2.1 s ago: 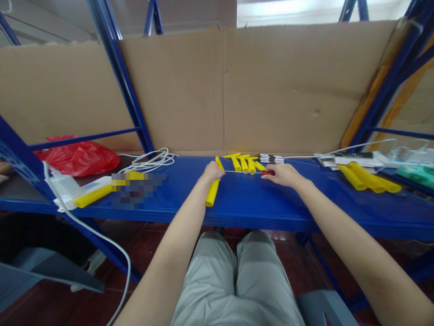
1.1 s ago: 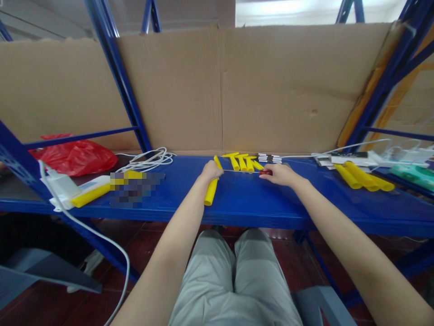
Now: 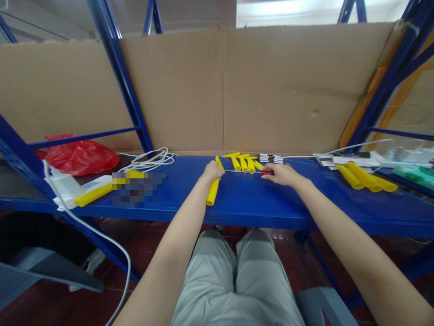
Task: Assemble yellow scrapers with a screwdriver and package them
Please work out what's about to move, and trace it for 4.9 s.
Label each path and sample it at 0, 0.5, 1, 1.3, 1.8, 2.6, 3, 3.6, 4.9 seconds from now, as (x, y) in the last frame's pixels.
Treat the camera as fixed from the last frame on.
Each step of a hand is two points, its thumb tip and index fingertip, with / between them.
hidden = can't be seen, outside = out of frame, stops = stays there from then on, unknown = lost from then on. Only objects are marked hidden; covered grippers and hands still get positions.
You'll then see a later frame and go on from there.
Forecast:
red-handled screwdriver: (263, 173) (264, 173) (264, 172) (264, 173) (264, 172) (264, 173) (264, 173) (264, 174) (284, 174)
right hand: (264, 175)/(264, 172) (264, 174)/(265, 173) (264, 174)/(265, 172) (265, 174)/(265, 171) (264, 175)/(265, 174) (264, 175)/(265, 175) (263, 176)/(265, 177) (264, 176)/(265, 174) (286, 177)/(286, 172)

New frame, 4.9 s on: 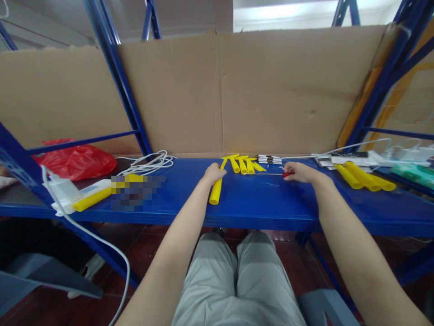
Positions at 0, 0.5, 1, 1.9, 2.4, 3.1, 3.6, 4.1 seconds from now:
left hand: (225, 172)/(221, 169) (231, 179)/(229, 166) (234, 179)/(235, 166) (231, 172)/(236, 163) stops
right hand: (285, 178)/(285, 173) (296, 180)/(290, 177) (295, 180)/(286, 177) (288, 166)/(284, 168) (288, 169)/(281, 169) (287, 170)/(281, 171) (286, 174)/(285, 175) (287, 170)/(284, 173)

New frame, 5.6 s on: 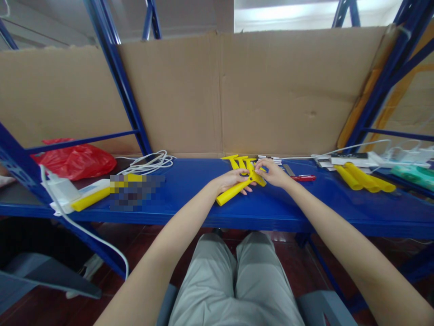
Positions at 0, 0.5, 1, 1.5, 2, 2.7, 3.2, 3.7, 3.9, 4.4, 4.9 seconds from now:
yellow plastic scraper: (241, 187) (242, 188) (242, 188) (242, 188) (242, 188) (242, 189) (242, 188) (242, 188) (242, 188) (241, 187) (230, 178)
red-handled screwdriver: (292, 178) (292, 178) (292, 178) (292, 178) (292, 178) (292, 178) (291, 178) (292, 177) (289, 174) (286, 159) (282, 157)
left hand: (250, 179)/(252, 173) (253, 185)/(254, 176) (255, 185)/(253, 178) (255, 186)/(254, 178) (254, 186)/(253, 178) (254, 184)/(254, 178) (253, 184)/(254, 178) (253, 185)/(254, 178) (253, 184)/(254, 178) (251, 183)/(253, 175) (235, 167)/(234, 159)
right hand: (256, 169)/(257, 172) (254, 170)/(256, 172) (254, 171)/(257, 174) (254, 171)/(257, 173) (254, 171)/(257, 171) (270, 166)/(269, 166) (286, 178)/(293, 180) (289, 178)/(289, 178) (289, 176)/(288, 176) (285, 162)/(286, 160) (278, 159)/(283, 159)

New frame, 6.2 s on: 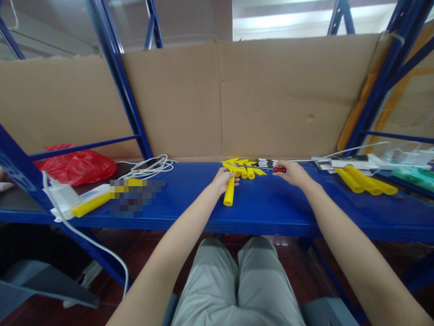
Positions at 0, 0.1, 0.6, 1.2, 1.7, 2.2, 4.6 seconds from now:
red-handled screwdriver: (274, 168) (273, 169) (271, 169) (269, 170) (268, 174) (271, 171) (266, 174)
right hand: (274, 173)/(275, 171) (273, 172)/(274, 171) (272, 172)/(272, 172) (270, 172)/(271, 173) (268, 177)/(272, 176) (270, 175)/(275, 175) (266, 177)/(268, 176)

